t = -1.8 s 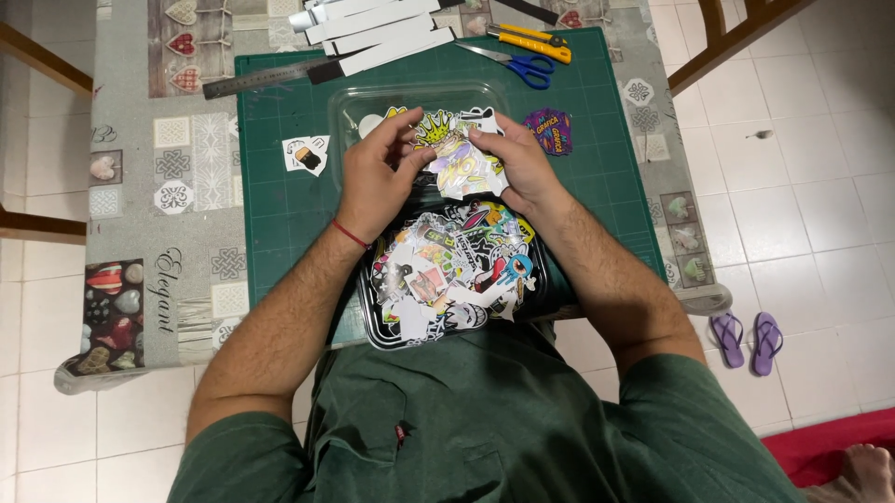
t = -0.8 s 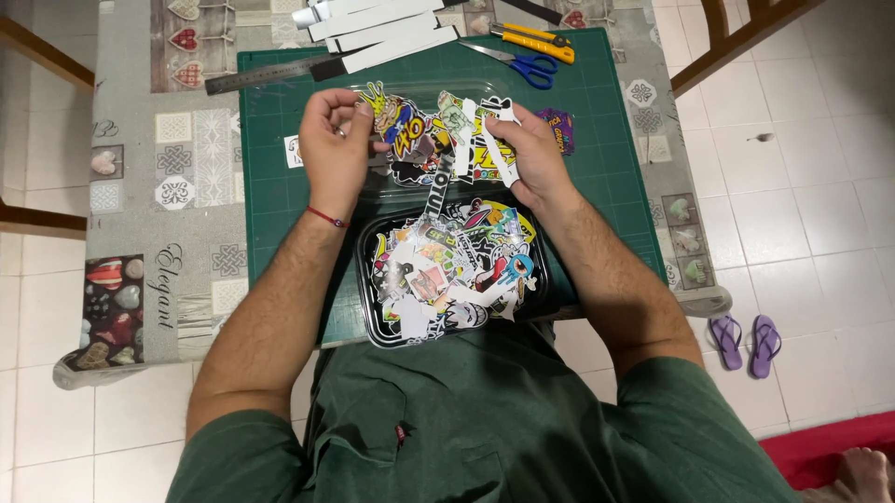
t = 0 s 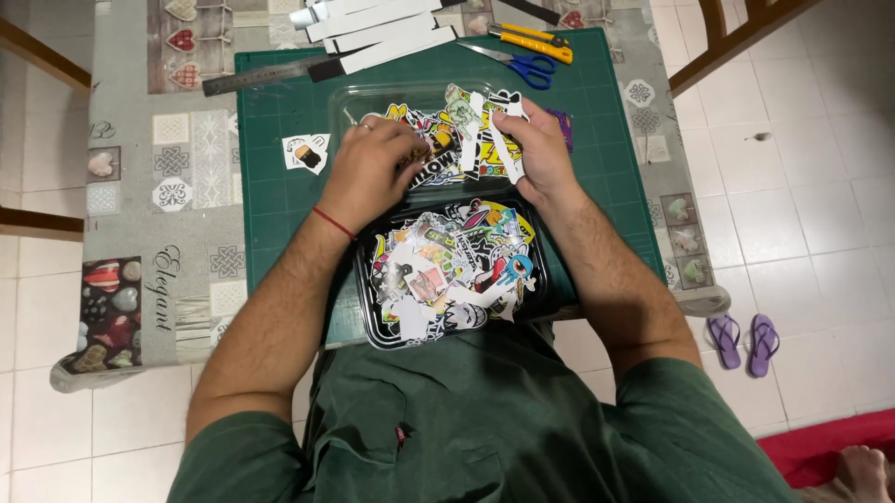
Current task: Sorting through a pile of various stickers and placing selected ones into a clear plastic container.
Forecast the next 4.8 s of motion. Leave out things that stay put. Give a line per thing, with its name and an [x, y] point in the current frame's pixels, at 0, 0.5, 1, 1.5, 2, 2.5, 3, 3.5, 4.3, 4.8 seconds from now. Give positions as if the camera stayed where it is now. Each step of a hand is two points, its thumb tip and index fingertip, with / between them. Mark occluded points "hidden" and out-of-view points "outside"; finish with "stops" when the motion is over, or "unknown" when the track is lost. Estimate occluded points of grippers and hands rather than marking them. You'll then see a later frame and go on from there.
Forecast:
bunch of assorted colorful stickers: [488, 138] [482, 142] [469, 155] [469, 151] [483, 141] [474, 145] [469, 148] [475, 145] [501, 122] [463, 155]
pale green patterned sticker: [460, 108] [449, 116] [456, 178] [451, 161] hidden hidden hidden hidden hidden hidden
narrow white strip sticker: [471, 133] [463, 139] [449, 145] [456, 144] [464, 138] [454, 144] [448, 142] [450, 135] hidden hidden
left hand: [420, 169]/[424, 151] [403, 147]/[406, 137] [440, 152]/[418, 119] [451, 172]/[428, 131] [423, 133]/[408, 105] [439, 162]/[418, 112] [454, 167]/[442, 147] [439, 163]/[439, 142] [389, 126]/[400, 117] [423, 140]/[418, 116]
right hand: [493, 116]/[490, 103] [486, 123]/[483, 108] [464, 142]/[463, 127] [471, 130]/[474, 114] [481, 123]/[486, 108] [472, 126]/[475, 113] [464, 128]/[467, 118] [474, 125]/[478, 115] [506, 106]/[510, 95] [459, 141]/[463, 122]

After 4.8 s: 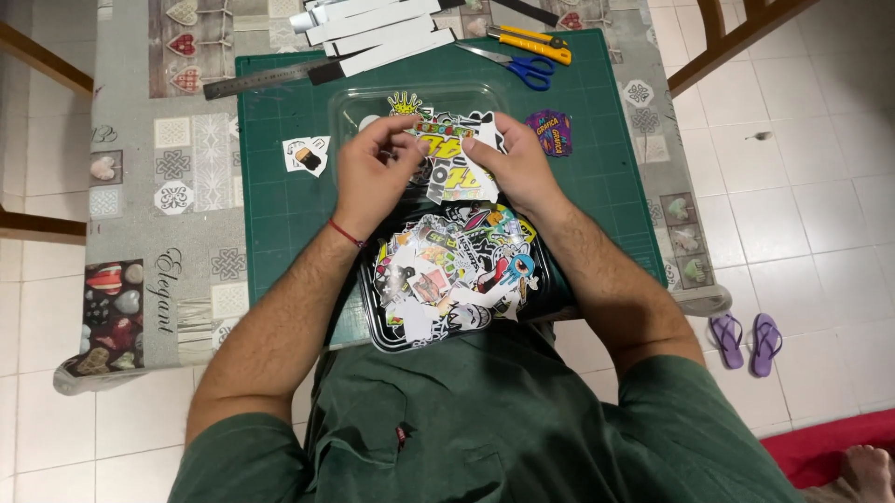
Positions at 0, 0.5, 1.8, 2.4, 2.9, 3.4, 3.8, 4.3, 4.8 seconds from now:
bunch of assorted colorful stickers: [463, 156] [476, 148] [476, 141] [492, 134] [487, 133] [485, 137] [487, 133] [482, 132] [479, 135]
left hand: [424, 142]/[419, 119] [386, 122]/[347, 82] [469, 176]/[440, 126] [420, 146]/[417, 113] [444, 156]/[430, 128] [420, 150]/[402, 110] [412, 154]/[400, 114] [465, 179]/[478, 169] [449, 171]/[459, 173]
right hand: [459, 143]/[463, 124] [474, 132]/[477, 118] [478, 125]/[484, 113] [484, 123]/[490, 107] [478, 128]/[489, 107] [468, 132]/[482, 114] [474, 126]/[488, 110] [471, 130]/[485, 112] [477, 122]/[483, 115]

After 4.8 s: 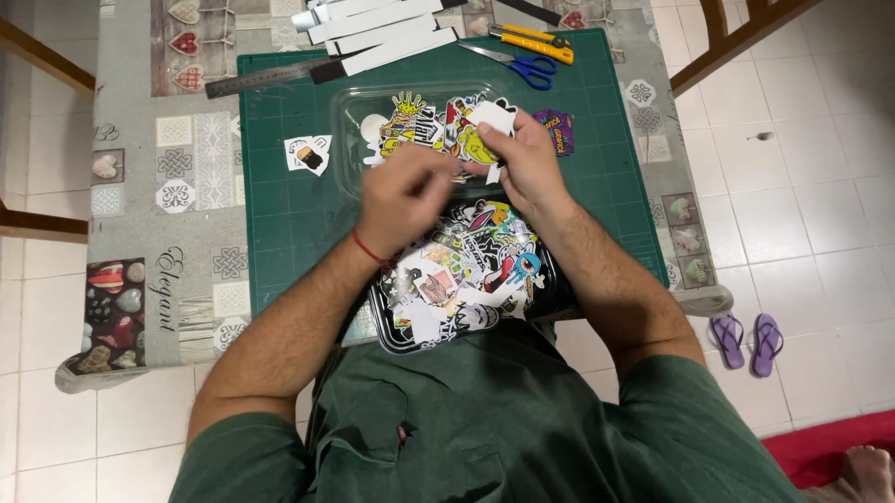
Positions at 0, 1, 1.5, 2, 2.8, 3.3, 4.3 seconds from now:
bunch of assorted colorful stickers: [481, 134] [472, 138] [484, 125] [474, 137] [463, 146] [485, 124] [414, 125]
white square sticker with black and orange picture: [491, 119] [486, 133] [496, 116] [474, 134] [425, 120] [436, 147] [431, 166]
rounded yellow cartoon sticker: [478, 147] [451, 156] [414, 127] [419, 139] hidden hidden hidden
gray and orange cartoon sticker: hidden hidden [470, 134] [461, 147] [449, 166] [473, 133] [421, 125]
left hand: [451, 171]/[460, 173] [444, 160]/[436, 125] [401, 134]/[398, 110] [449, 157]/[453, 132] [409, 132]/[419, 137] [415, 140]/[409, 133] [403, 127]/[391, 109]
right hand: [479, 122]/[484, 115] [458, 151]/[474, 121] [482, 122]/[493, 107] [457, 152]/[473, 116] [453, 174]/[459, 129] [478, 129]/[486, 104] [482, 126]/[474, 120]

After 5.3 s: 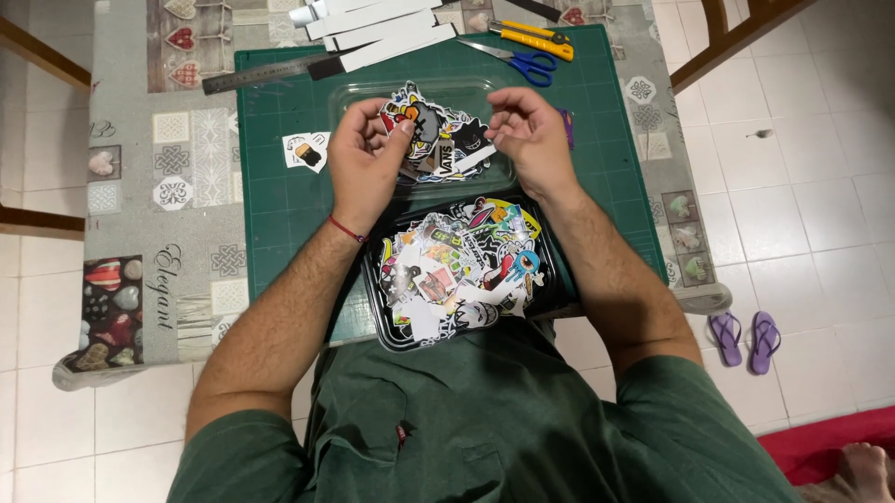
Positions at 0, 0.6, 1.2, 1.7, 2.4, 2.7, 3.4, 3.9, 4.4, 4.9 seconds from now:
bunch of assorted colorful stickers: [413, 122] [410, 118] [439, 138] [438, 136] [423, 128] [400, 115] [430, 136] [430, 140] [403, 120] [431, 137]
gray and orange cartoon sticker: [421, 123] [419, 120] [449, 141] [457, 135] [461, 133] [468, 120] [459, 141] hidden hidden hidden
red and yellow bottle sticker: hidden hidden hidden [424, 131] [419, 116] [400, 106] [426, 129] [431, 131] [401, 109] [431, 130]
left hand: [408, 124]/[394, 107] [399, 121]/[384, 102] [440, 154]/[418, 120] [438, 151]/[420, 116] [413, 130]/[404, 109] [385, 115]/[385, 105] [413, 130]/[415, 120] [416, 132]/[416, 124] [380, 116]/[380, 107] [418, 132]/[416, 120]
right hand: [492, 138]/[491, 100] [464, 159]/[446, 151] [454, 156]/[461, 124] [467, 143]/[466, 119] [476, 135]/[479, 120] [483, 125]/[488, 111] [470, 140]/[475, 124] [465, 144]/[468, 127] [486, 124]/[483, 109] [468, 147]/[468, 129]

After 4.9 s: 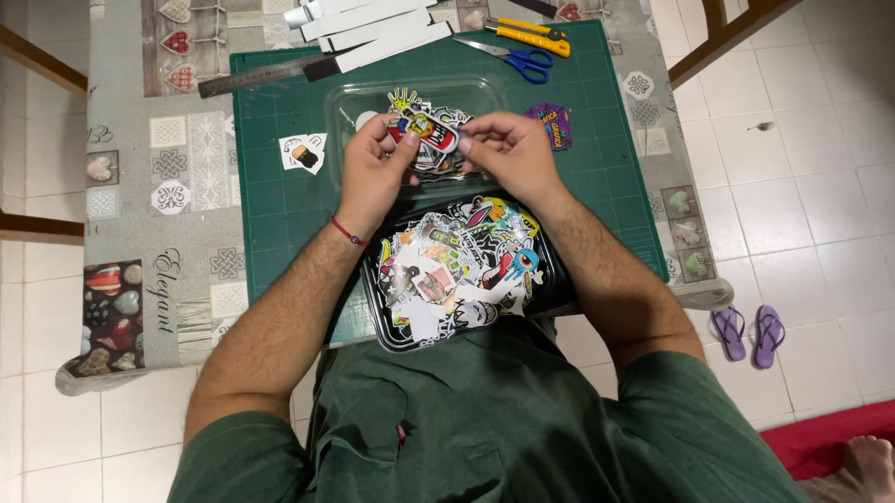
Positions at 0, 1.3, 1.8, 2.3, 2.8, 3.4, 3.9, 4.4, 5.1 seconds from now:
bunch of assorted colorful stickers: [427, 137] [422, 138] [438, 153] [448, 160] [457, 147] hidden hidden hidden hidden
red and yellow bottle sticker: [427, 130] [491, 93] hidden hidden hidden hidden hidden hidden hidden
red and white cigarette pack sticker: hidden [420, 136] [438, 153] [448, 160] [457, 145] [470, 123] [502, 90] [454, 136] [454, 136]
green-haired Joker face sticker: hidden hidden hidden hidden hidden [444, 140] [422, 112] [405, 95] [412, 126]
left hand: [414, 132]/[412, 121] [430, 150]/[426, 130] [444, 173]/[443, 139] [448, 181]/[448, 152] [447, 179]/[446, 147] [438, 166]/[433, 140] [418, 142]/[411, 121] [399, 128]/[379, 91] [410, 137]/[380, 99]
right hand: [464, 147]/[464, 129] [505, 103]/[509, 83] [474, 131]/[469, 118] [463, 146]/[467, 122] [476, 128]/[477, 115] [488, 118]/[487, 109] [523, 90]/[524, 81] [489, 121]/[498, 79] [460, 233]/[453, 220]

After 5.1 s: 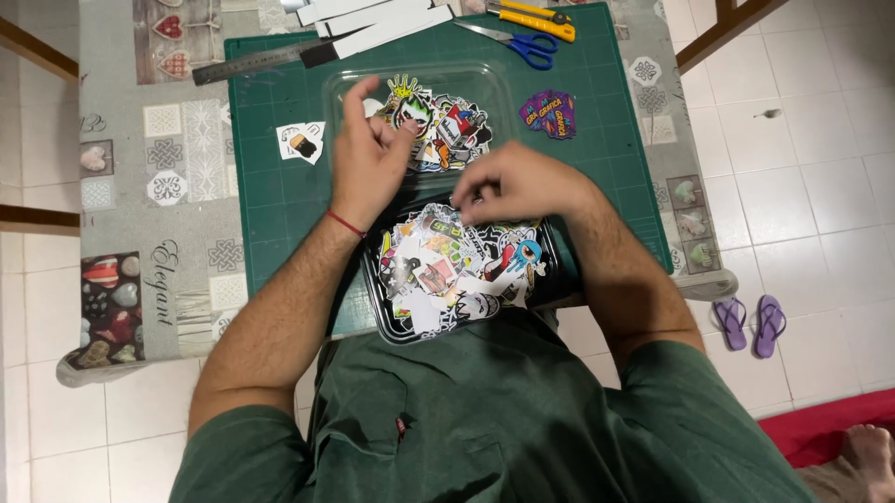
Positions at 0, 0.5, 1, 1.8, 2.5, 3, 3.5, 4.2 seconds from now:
bunch of mostly black and white stickers: hidden hidden hidden hidden [442, 276] [443, 248] [457, 160] [446, 181]
left hand: [410, 124]/[379, 84] [414, 130]/[396, 92] [416, 132]/[402, 96] [419, 133]/[405, 99] [421, 139]/[410, 100] [417, 130]/[413, 105] [391, 110]/[488, 127] [382, 116]/[464, 126]
right hand: [462, 222]/[455, 209] [475, 259]/[473, 225] [458, 289]/[435, 245] [435, 291]/[401, 250] [465, 281]/[435, 269] [457, 249]/[433, 236] [451, 172]/[456, 138] [469, 132]/[442, 117]

